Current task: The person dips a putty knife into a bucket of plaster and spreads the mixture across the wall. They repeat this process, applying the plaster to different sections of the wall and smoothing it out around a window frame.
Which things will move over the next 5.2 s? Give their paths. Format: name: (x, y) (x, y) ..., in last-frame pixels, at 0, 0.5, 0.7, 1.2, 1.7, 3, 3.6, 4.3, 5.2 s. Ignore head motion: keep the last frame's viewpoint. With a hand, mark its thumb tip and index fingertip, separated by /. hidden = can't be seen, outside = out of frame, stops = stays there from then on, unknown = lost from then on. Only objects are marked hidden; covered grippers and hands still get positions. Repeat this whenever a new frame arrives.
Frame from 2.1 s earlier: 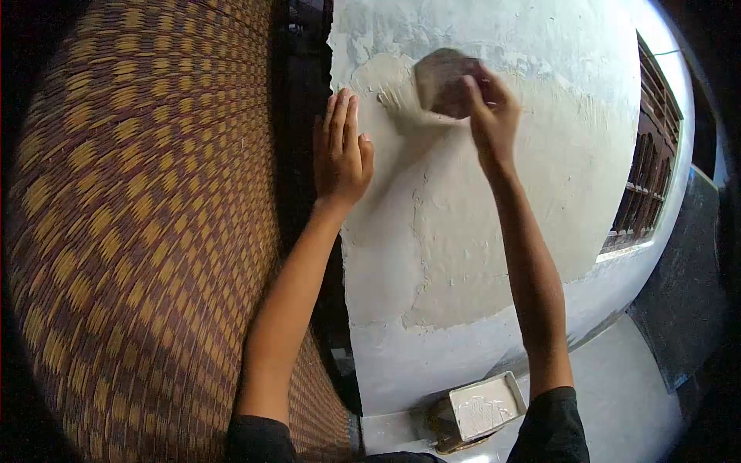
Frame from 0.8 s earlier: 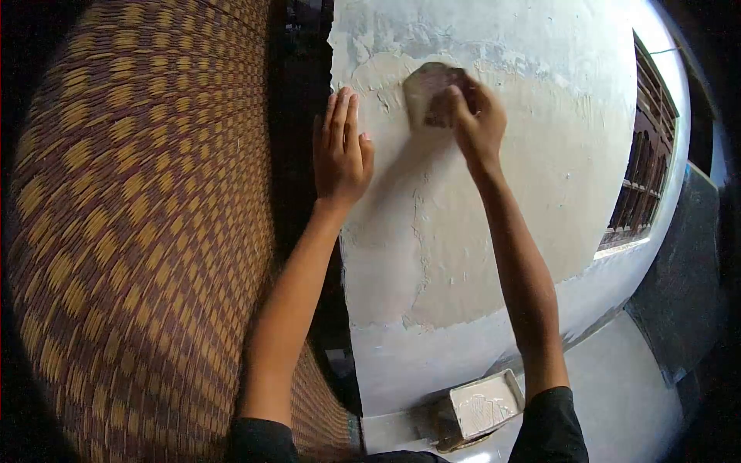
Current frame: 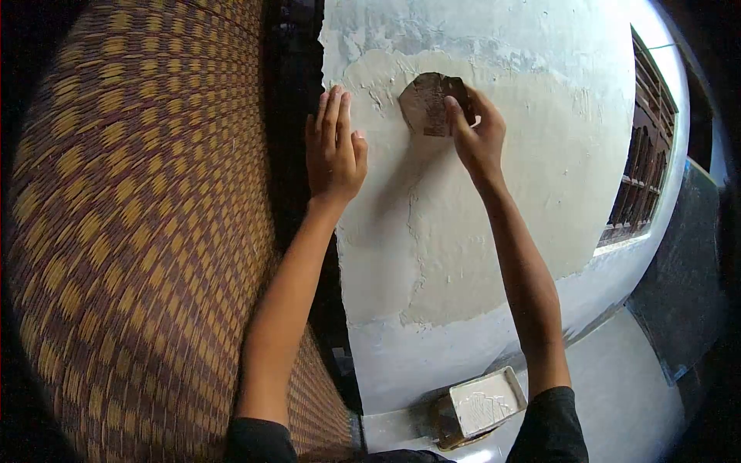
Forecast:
maroon plastic putty scraper: (435, 104) (470, 84) (472, 89) (455, 91) (444, 90) (471, 82) (440, 85) (440, 84) (430, 88)
right hand: (463, 95)/(469, 83) (482, 85)/(487, 75) (479, 84)/(486, 74) (469, 86)/(476, 73) (463, 85)/(468, 72) (480, 81)/(484, 70) (464, 81)/(471, 68) (451, 82)/(459, 70) (460, 81)/(465, 71)

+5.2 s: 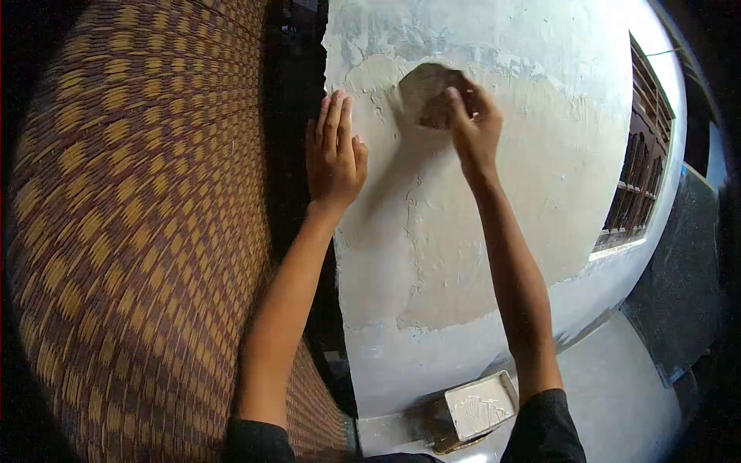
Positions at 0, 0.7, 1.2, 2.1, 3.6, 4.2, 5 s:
maroon plastic putty scraper: (431, 95) (455, 103) (430, 124) (489, 120) (448, 98) (454, 87) (471, 101)
right hand: (461, 89)/(466, 79) (467, 99)/(471, 88) (461, 115)/(465, 96) (496, 122)/(499, 109) (477, 92)/(483, 80) (482, 82)/(487, 68) (490, 96)/(491, 85)

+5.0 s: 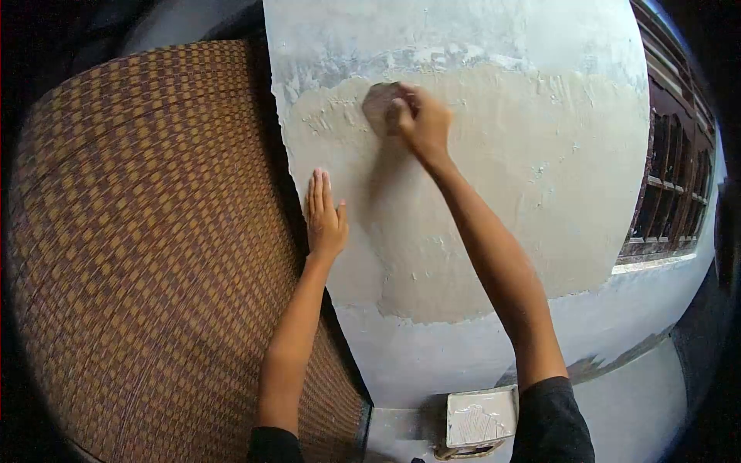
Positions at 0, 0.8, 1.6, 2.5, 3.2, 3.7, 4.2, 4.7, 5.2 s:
maroon plastic putty scraper: (386, 108) (479, 261) (497, 406) (457, 439) (461, 435) (473, 430) (485, 406) (495, 322) (442, 231)
left hand: (341, 201)/(325, 172) (375, 275)/(362, 252) (451, 411)/(444, 407) (436, 449)/(432, 446) (434, 452)/(431, 451) (430, 449)/(426, 448) (429, 421)/(426, 418) (405, 354)/(402, 345) (344, 248)/(331, 230)
right hand: (404, 98)/(408, 87) (493, 257)/(494, 249) (501, 402)/(499, 399) (465, 437)/(457, 435) (465, 432)/(458, 431) (474, 425)/(469, 425) (489, 398)/(482, 398) (507, 324)/(504, 311) (461, 238)/(456, 232)

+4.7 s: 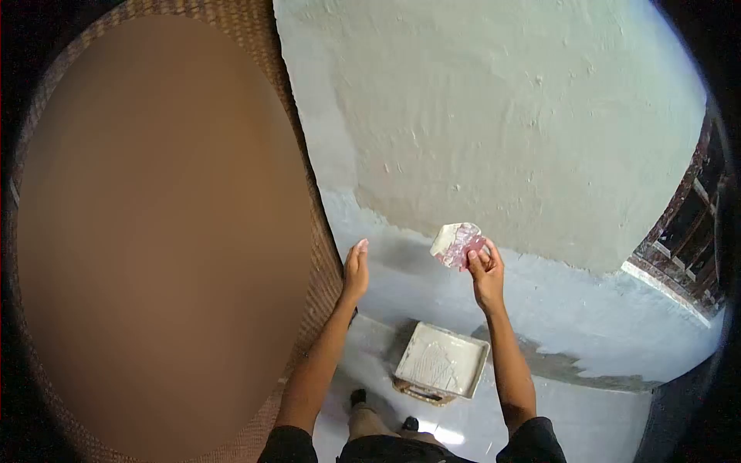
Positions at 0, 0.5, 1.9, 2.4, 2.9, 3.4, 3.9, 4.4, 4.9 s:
maroon plastic putty scraper: (459, 245) (404, 116) (374, 15) (324, 23) outside (344, 24) (387, 9) outside outside
left hand: (362, 248)/(365, 241) (315, 123)/(309, 107) (307, 55)/(297, 36) (305, 57)/(299, 37) unknown
right hand: (470, 253)/(474, 239) (419, 126)/(419, 121) (398, 27)/(377, 16) (343, 20)/(325, 7) outside (355, 15)/(358, 2) (392, 5)/outside outside outside

